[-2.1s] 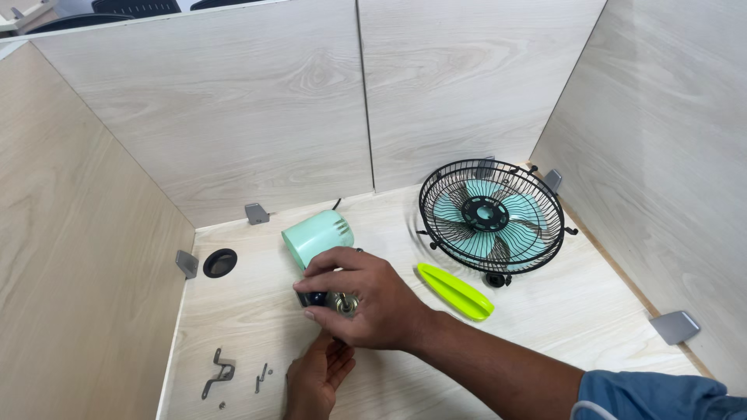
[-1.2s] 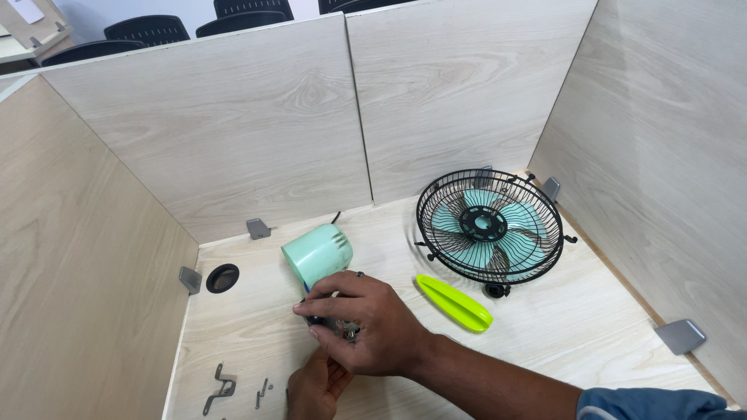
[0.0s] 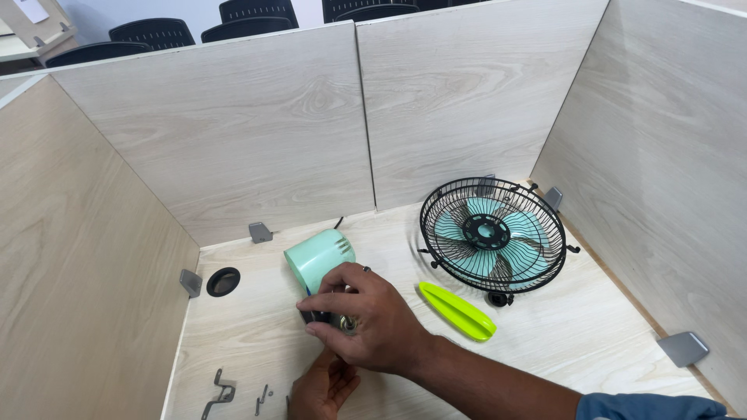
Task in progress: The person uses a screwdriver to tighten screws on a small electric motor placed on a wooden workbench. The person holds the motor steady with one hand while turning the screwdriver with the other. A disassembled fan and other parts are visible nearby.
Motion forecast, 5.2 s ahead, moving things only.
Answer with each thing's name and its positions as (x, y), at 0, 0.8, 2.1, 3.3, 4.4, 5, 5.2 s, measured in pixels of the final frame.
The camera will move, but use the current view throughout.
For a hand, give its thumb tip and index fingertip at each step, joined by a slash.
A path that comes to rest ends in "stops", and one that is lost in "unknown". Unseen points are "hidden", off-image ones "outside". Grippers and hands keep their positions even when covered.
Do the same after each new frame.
right hand: (312, 335)/(304, 311) (307, 338)/(292, 304) (304, 343)/(296, 322) (308, 338)/(289, 302) (314, 333)/(302, 315) (317, 334)/(297, 310) (316, 340)/(299, 322)

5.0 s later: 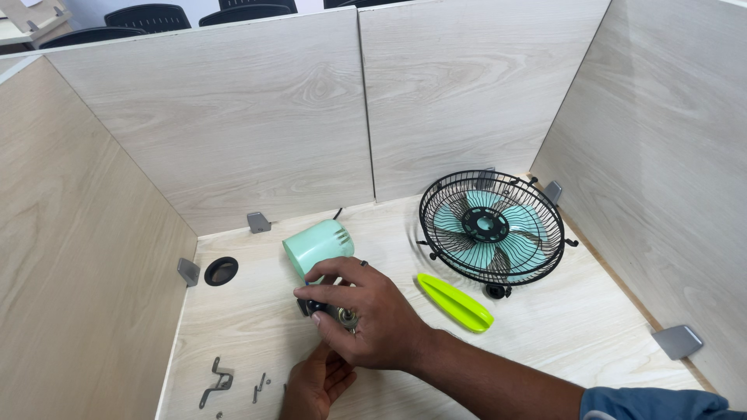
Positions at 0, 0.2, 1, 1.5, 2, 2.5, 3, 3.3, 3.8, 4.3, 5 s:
black-handled screwdriver: (315, 306) (317, 312) (317, 315) (319, 321) (320, 322) (317, 321) (314, 321) (319, 321) (320, 322) (318, 323) (315, 327)
right hand: (318, 322)/(298, 298) (317, 328)/(300, 311) (318, 330)/(299, 310) (315, 339)/(302, 315) (312, 343)/(305, 319) (318, 338)/(302, 314) (318, 340)/(297, 313) (310, 338)/(299, 306) (314, 339)/(302, 314) (325, 340)/(299, 306) (312, 351)/(292, 323)

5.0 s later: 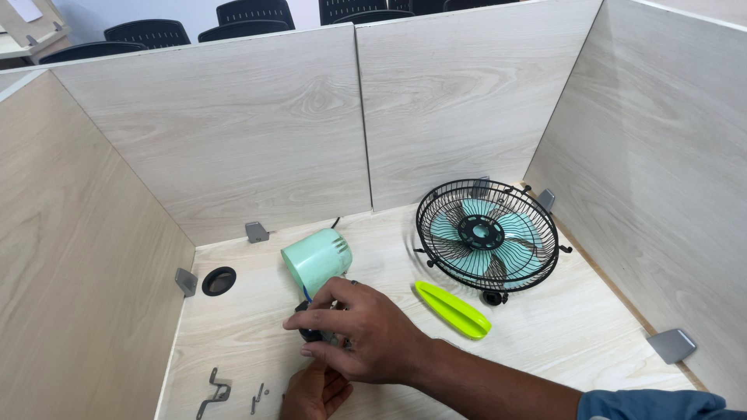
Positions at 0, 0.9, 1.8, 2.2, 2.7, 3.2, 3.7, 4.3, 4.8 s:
left hand: (329, 342)/(339, 357) (327, 344)/(341, 358) (327, 343)/(339, 355) (327, 344)/(339, 357) (324, 342)/(338, 356) (327, 340)/(340, 355) (324, 342)/(338, 351) (319, 347)/(338, 355) (315, 344)/(337, 341)
right hand: (310, 357)/(290, 329) (310, 347)/(293, 320) (318, 350)/(285, 326) (310, 351)/(288, 325) (314, 353)/(285, 335) (312, 342)/(298, 317) (314, 352)/(289, 325) (313, 360)/(275, 342) (312, 356)/(285, 336)

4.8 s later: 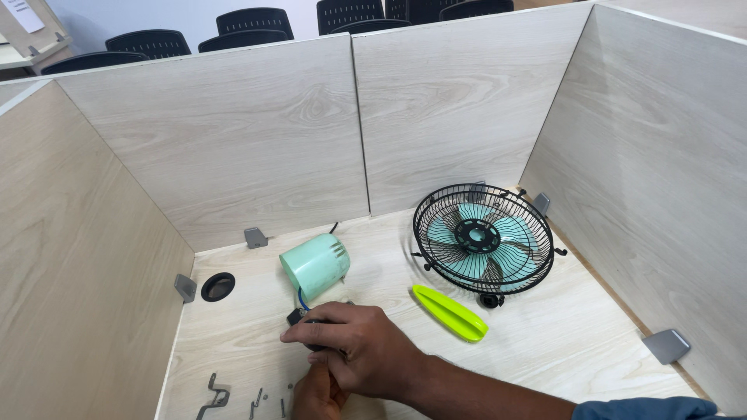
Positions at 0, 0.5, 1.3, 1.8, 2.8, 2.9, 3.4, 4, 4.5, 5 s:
black-handled screwdriver: (316, 346) (316, 337) (319, 329) (317, 335) (323, 335) (322, 336) (323, 332) (348, 310) (414, 291) (418, 326)
round metal electric motor: hidden (347, 341) (347, 339) (348, 338) (350, 337) (350, 337) (351, 337) (350, 329) (358, 325) (354, 332)
left hand: (316, 347)/(338, 344) (322, 342)/(344, 355) (325, 340)/(346, 342) (325, 346)/(346, 351) (326, 350)/(346, 351) (325, 349)/(346, 348) (326, 350)/(342, 352) (339, 336)/(348, 346) (360, 339)/(373, 357) (338, 391)/(330, 391)
right hand: (313, 358)/(286, 338) (321, 353)/(283, 328) (321, 346)/(289, 320) (315, 350)/(284, 329) (328, 353)/(293, 326) (334, 348)/(295, 330) (329, 347)/(303, 320) (349, 325)/(335, 281) (410, 266)/(416, 229) (393, 326)/(392, 288)

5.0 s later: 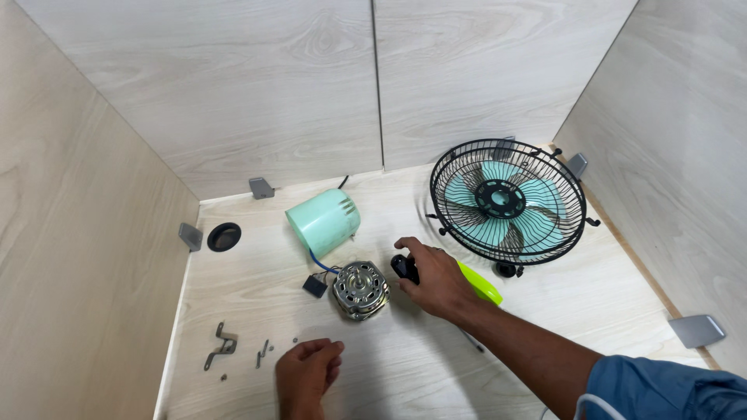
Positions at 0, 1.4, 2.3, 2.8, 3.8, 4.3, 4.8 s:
black-handled screwdriver: (427, 289) (428, 273) stops
round metal electric motor: (360, 289) (370, 301) stops
small black capacitor: (315, 286) (315, 286) (340, 346) (308, 298) (317, 333) stops
left hand: (342, 344)/(333, 343) (356, 324)/(348, 336) (364, 353)/(336, 349) (308, 307)/(297, 295) (318, 336)/(317, 344) (351, 335)/(357, 336) (357, 328)/(361, 329)
right hand: (401, 286)/(401, 247) (388, 333)/(357, 275) (388, 332)/(360, 275) (385, 330)/(361, 272) stops

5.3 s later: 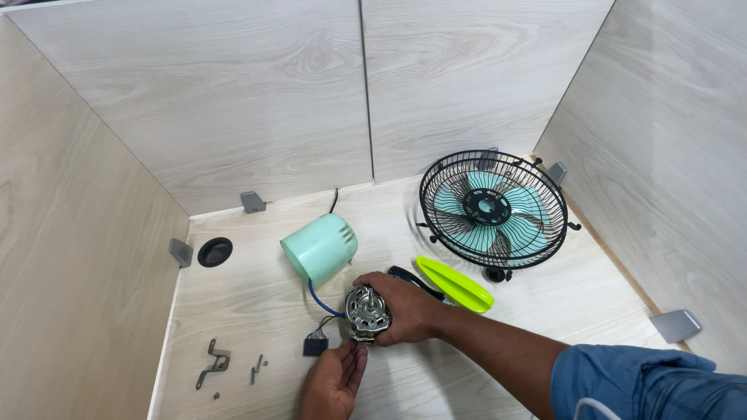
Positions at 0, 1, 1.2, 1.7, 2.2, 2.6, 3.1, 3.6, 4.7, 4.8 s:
black-handled screwdriver: (421, 285) (421, 285) (421, 285) (421, 285) (421, 285) (421, 285) (421, 285) (403, 280) (348, 277) (340, 287)
left hand: (348, 341)/(354, 343) (345, 303)/(347, 333) (355, 305)/(347, 331) (355, 312)/(353, 326) stops
right hand: (378, 345)/(358, 282) (377, 345)/(358, 285) (379, 346)/(355, 285) (376, 346)/(355, 284) (377, 346)/(355, 283) (378, 346)/(356, 283) (378, 347)/(354, 283) (410, 304)/(387, 261) (350, 278)/(324, 220) (340, 289)/(309, 235)

